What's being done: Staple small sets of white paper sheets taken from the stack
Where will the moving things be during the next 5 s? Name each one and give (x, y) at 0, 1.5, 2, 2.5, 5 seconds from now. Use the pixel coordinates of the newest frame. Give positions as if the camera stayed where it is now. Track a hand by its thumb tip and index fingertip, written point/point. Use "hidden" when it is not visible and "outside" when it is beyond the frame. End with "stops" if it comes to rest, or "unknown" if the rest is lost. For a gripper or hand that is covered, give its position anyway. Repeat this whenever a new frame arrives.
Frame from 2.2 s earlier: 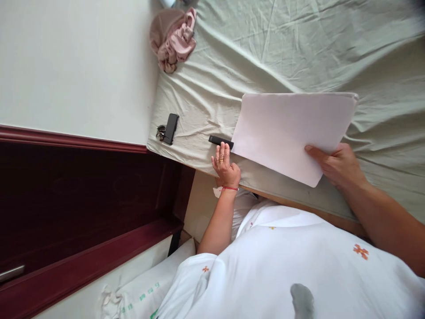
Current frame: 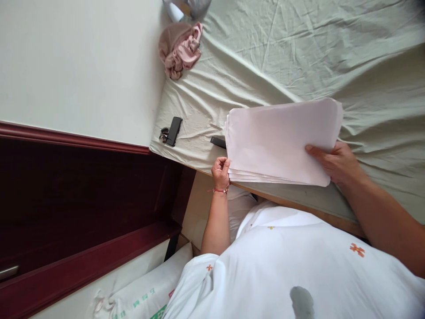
stack of white paper sheets: (282, 144) (291, 131) (291, 131) (284, 142) (291, 169)
left hand: (229, 159)/(227, 161) (228, 161)/(229, 168) (227, 159)/(226, 170) (220, 160)/(228, 165) (225, 171)/(226, 164)
right hand: (304, 146)/(306, 148) (311, 141)/(313, 139) (311, 140)/(312, 139) (306, 145)/(305, 147) (321, 172)/(306, 165)

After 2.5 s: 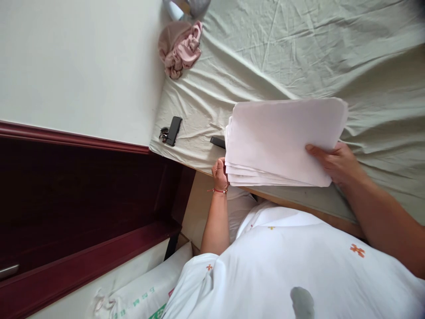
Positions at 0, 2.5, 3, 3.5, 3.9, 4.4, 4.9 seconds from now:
stack of white paper sheets: (284, 143) (291, 170) (281, 156) (293, 184) (297, 166) (292, 141) (288, 139)
left hand: (220, 160)/(228, 165) (225, 171)/(226, 165) (230, 160)/(232, 161) (240, 171)/(240, 166) (242, 166)/(240, 170) (221, 152)/(224, 153) (229, 156)/(223, 143)
right hand: (306, 146)/(305, 147) (321, 173)/(306, 166) (305, 165)/(303, 160) (315, 170)/(303, 163) (315, 153)/(314, 156) (314, 148)/(317, 151) (306, 148)/(306, 149)

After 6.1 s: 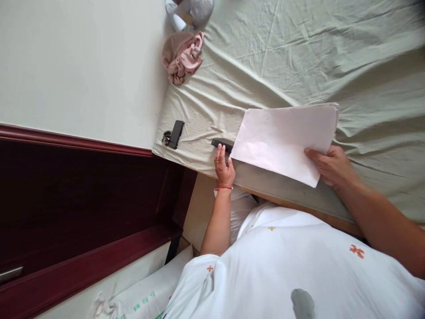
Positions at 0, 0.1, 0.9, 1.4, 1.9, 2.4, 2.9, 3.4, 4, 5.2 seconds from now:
stack of white paper sheets: (284, 141) (284, 141) (286, 140) (299, 106) (273, 155) (274, 150) (279, 144) (282, 140) (285, 136) (275, 151)
left hand: (229, 157)/(224, 145) (229, 157)/(225, 145) (227, 165)/(227, 145) (232, 160)/(223, 146) (216, 160)/(228, 159) (227, 160)/(227, 166) (228, 162)/(228, 168) (228, 161)/(228, 169) (232, 164)/(231, 168) (228, 161)/(227, 166)
right hand: (301, 150)/(303, 151) (301, 149)/(303, 151) (302, 149)/(300, 151) (318, 142)/(320, 137) (296, 159)/(297, 161) (302, 150)/(302, 154) (306, 147)/(304, 149) (308, 145)/(306, 145) (309, 145)/(308, 145) (300, 151)/(300, 156)

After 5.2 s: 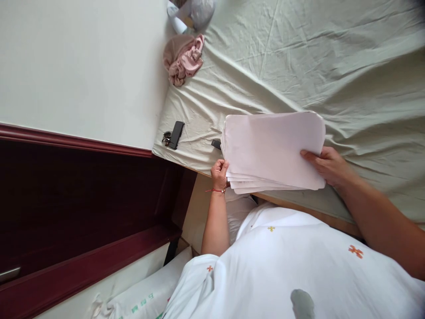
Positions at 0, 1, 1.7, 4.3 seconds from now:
stack of white paper sheets: (274, 152) (281, 141) (285, 135) (276, 164)
right hand: (299, 152)/(299, 157) (304, 147)/(303, 147) (306, 145)/(306, 145) (298, 163)/(292, 159)

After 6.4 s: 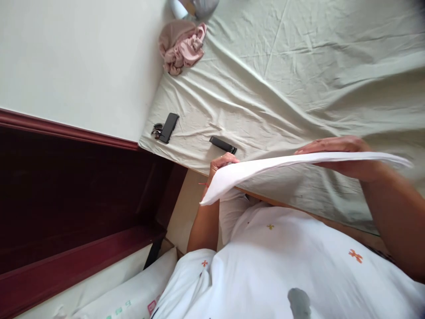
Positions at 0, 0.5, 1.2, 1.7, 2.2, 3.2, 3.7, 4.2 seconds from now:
stack of white paper sheets: (289, 162) (283, 155) (279, 148) (291, 151) (287, 145) (290, 145) (277, 153) (276, 152)
left hand: (238, 170)/(237, 164) (241, 170)/(242, 170) (233, 156)/(236, 154) (226, 154)/(229, 157) (228, 155)/(224, 143) (227, 163)/(226, 143) (211, 158)/(225, 157) (226, 157)/(224, 159)
right hand: (312, 164)/(302, 156) (302, 154)/(296, 148) (301, 155)/(299, 151) (307, 160)/(309, 157) (301, 155)/(303, 155) (301, 158)/(301, 158) (301, 159)/(301, 161) (302, 158)/(297, 160)

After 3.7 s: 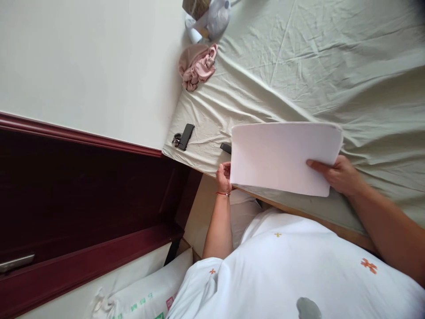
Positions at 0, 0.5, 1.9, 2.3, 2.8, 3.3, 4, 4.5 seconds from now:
stack of white paper sheets: (284, 157) (283, 156) (291, 146) (295, 143) (294, 143) (292, 146) stops
left hand: (221, 163)/(235, 162) (235, 162)/(233, 164) (239, 165)/(235, 170) (238, 165)/(235, 171) (231, 162)/(234, 170) (235, 162)/(234, 170) (233, 163)/(233, 171) (230, 162)/(235, 166)
right hand: (308, 163)/(309, 165) (308, 162)/(305, 164) (315, 154)/(313, 156) (316, 154)/(315, 155) (317, 154)/(315, 154) (314, 156)/(314, 157) stops

